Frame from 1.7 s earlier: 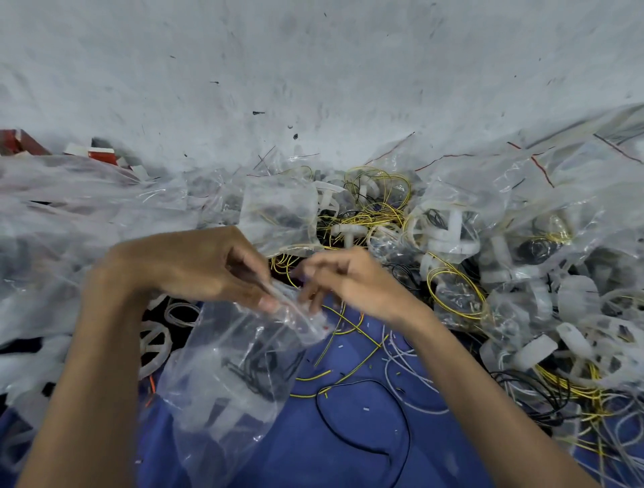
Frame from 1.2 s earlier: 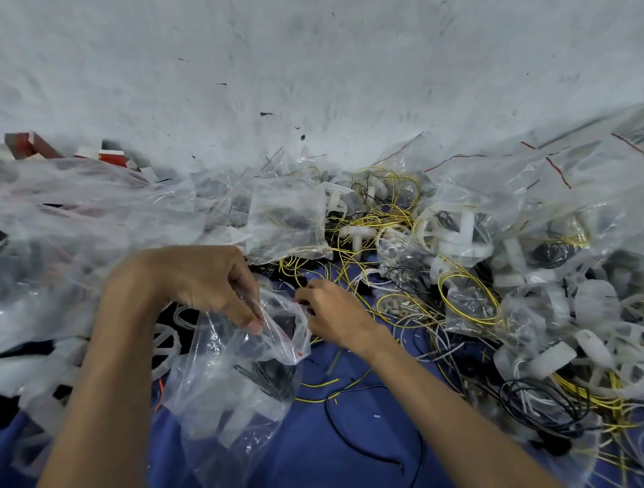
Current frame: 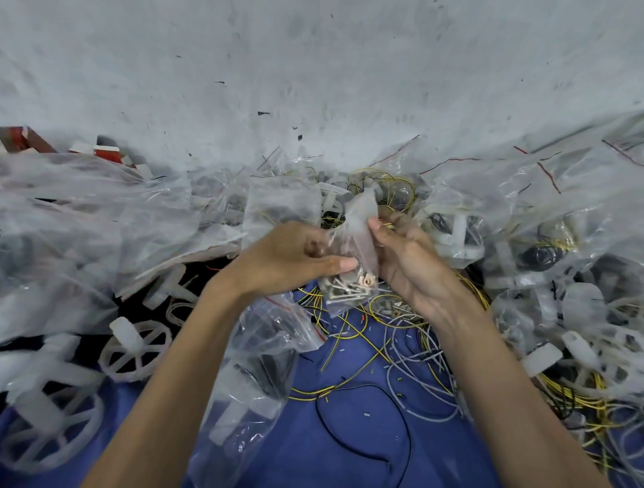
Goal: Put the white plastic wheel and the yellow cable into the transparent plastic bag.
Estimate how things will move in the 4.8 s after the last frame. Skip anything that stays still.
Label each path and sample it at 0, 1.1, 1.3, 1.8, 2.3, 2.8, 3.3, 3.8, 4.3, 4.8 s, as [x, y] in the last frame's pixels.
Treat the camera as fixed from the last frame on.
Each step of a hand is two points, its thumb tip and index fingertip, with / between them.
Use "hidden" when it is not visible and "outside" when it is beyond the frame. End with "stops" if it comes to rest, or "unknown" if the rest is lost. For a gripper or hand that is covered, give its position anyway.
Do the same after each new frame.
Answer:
large clear zip bag with white wheel: [252, 382] [252, 382] [252, 382] [252, 382] [246, 388] [292, 356] [316, 340] [327, 345] [322, 339] [319, 349]
small clear bag of metal parts: [352, 252] [347, 211] [358, 207] [360, 211] [385, 224] [369, 229] [393, 214] [394, 225] [385, 216] [364, 271]
left hand: [362, 263]/[336, 270] [340, 238]/[342, 250] [345, 244]/[343, 250] [340, 232]/[334, 233] [305, 314]/[294, 316] [316, 235]/[308, 247] [314, 200]/[303, 234] [327, 214]/[314, 232] [315, 212]/[300, 232] [344, 201]/[309, 236]
right hand: [365, 216]/[363, 209] [341, 242]/[345, 227] [346, 245]/[347, 226] [348, 239]/[345, 236] [351, 254]/[349, 254] [338, 222]/[323, 245] [355, 244]/[345, 240] [352, 281]/[351, 263] [342, 236]/[339, 250] [336, 287]/[327, 296]

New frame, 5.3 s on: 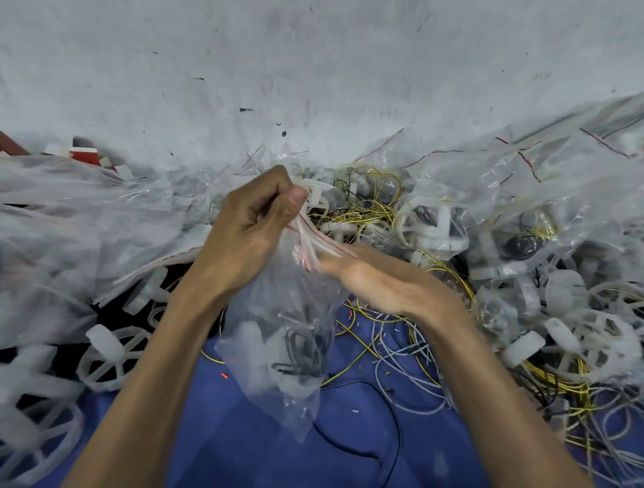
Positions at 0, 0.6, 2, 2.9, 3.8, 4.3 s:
large clear zip bag with white wheel: [284, 327] [328, 293] [293, 226] [287, 246] [287, 264] [236, 355]
left hand: [303, 182]/[285, 215] [322, 247]/[315, 248] [284, 207]/[266, 197] [285, 208]/[273, 225] [259, 210]/[264, 232] [249, 300]/[221, 300]
right hand: [295, 257]/[280, 261] [320, 239]/[329, 255] [318, 237]/[326, 237] [309, 186]/[349, 173] [332, 221]/[329, 235] [362, 269]/[366, 275]

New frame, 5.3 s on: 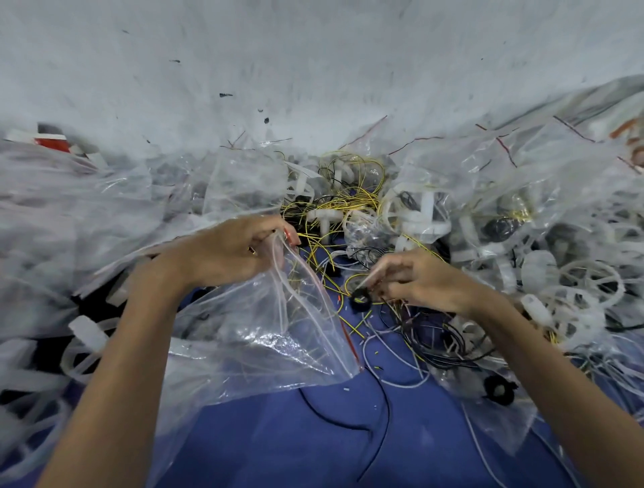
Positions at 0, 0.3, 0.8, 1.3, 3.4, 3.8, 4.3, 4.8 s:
large clear zip bag with white wheel: [257, 337] [258, 334] [259, 334] [265, 339] [257, 245] [292, 193] [337, 192] [317, 155]
coiled white cable: hidden hidden [406, 272] [427, 218] [251, 222] [304, 175] hidden hidden
coiled black cable: [443, 340] [443, 340] [384, 258] [369, 304] stops
left hand: [278, 254]/[302, 243] [279, 260]/[292, 253] [277, 261]/[286, 257] [304, 280]/[306, 291] [209, 167]/[263, 175] [295, 235]/[298, 237] [289, 178]/[289, 162] [282, 229]/[287, 213]
right hand: [384, 301]/[366, 293] [463, 341]/[431, 321] [394, 248]/[409, 261] [426, 197]/[415, 195] [283, 237]/[283, 244] [346, 159]/[338, 192] [339, 185]/[324, 192] [340, 184]/[331, 178]

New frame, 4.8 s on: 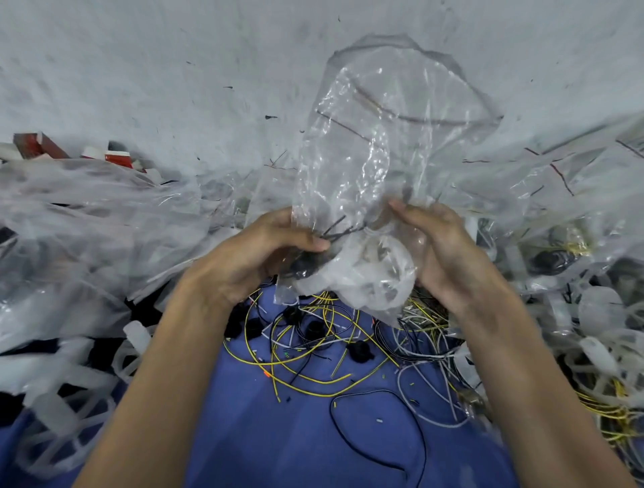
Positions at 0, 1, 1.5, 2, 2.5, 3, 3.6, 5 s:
large clear zip bag with white wheel: [372, 186] [343, 255] [280, 370] [307, 386] stops
coiled yellow cable: [480, 305] [480, 305] [478, 307] [487, 304] [420, 245] [426, 289] [427, 249] [407, 280]
left hand: [326, 251]/[331, 235] [305, 232]/[309, 254] [256, 321]/[247, 331] [284, 302]/[295, 294] [390, 238]/[403, 234] [402, 269]/[406, 283] [381, 278]/[387, 299] [388, 266]/[398, 286]
right hand: [386, 210]/[376, 204] [426, 204]/[421, 187] [437, 281]/[435, 277] [456, 286]/[462, 292] [432, 226]/[427, 237] [400, 227]/[393, 240] [460, 208]/[443, 226] [411, 235]/[415, 193]

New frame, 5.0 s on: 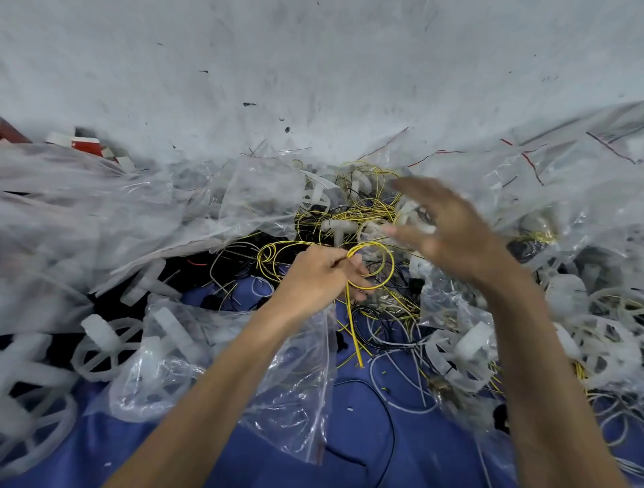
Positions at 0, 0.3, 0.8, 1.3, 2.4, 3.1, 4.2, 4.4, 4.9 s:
large clear zip bag with white wheel: [262, 382] [262, 382] [262, 382] [227, 362] [199, 314] [235, 253] [357, 235] [361, 215] [322, 243]
coiled yellow cable: [368, 268] [352, 254] [381, 247] [303, 289] [254, 327] hidden [376, 235] [384, 233] [350, 245]
left hand: [360, 255]/[369, 276] [351, 238]/[365, 250] [358, 329]/[331, 302] [296, 287]/[303, 285] [282, 205]/[308, 190] [261, 175]/[276, 174] [285, 216]/[280, 201] [309, 265]/[321, 251] [303, 256]/[319, 253]
right hand: [383, 224]/[387, 182] [322, 258]/[346, 207] [369, 248]/[375, 270] [291, 271]/[288, 304] [299, 307]/[293, 295] [265, 264]/[263, 259] [356, 248]/[353, 247] [370, 250]/[369, 258] [363, 224]/[349, 231]

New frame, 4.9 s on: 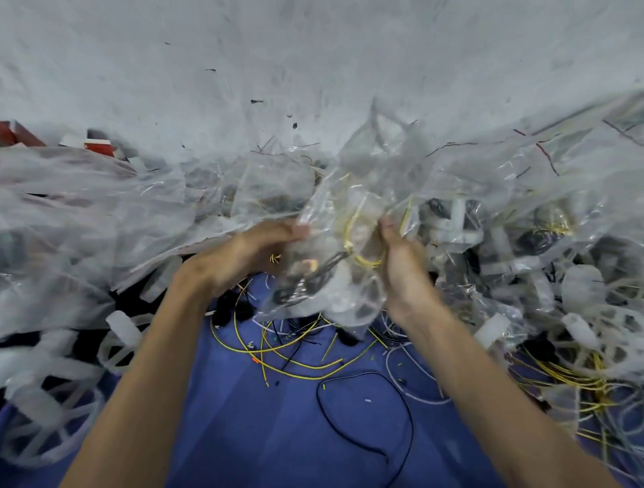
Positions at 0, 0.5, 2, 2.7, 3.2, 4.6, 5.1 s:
large clear zip bag with white wheel: [347, 236] [288, 313] [347, 296] [344, 284] [327, 281] [399, 193] [402, 202]
coiled yellow cable: [367, 239] [275, 323] [339, 342] [313, 326] [309, 310] [385, 246] [390, 252]
left hand: [322, 250]/[336, 248] [291, 270]/[273, 287] [356, 204]/[346, 254] [322, 197]/[332, 225] [297, 295]/[312, 288] [317, 228]/[322, 191] [316, 263]/[327, 207]
right hand: [378, 218]/[363, 225] [340, 313]/[336, 299] [400, 232]/[381, 242] [389, 311]/[368, 283] [331, 290]/[331, 294] [385, 203]/[368, 199] [403, 207]/[383, 197]

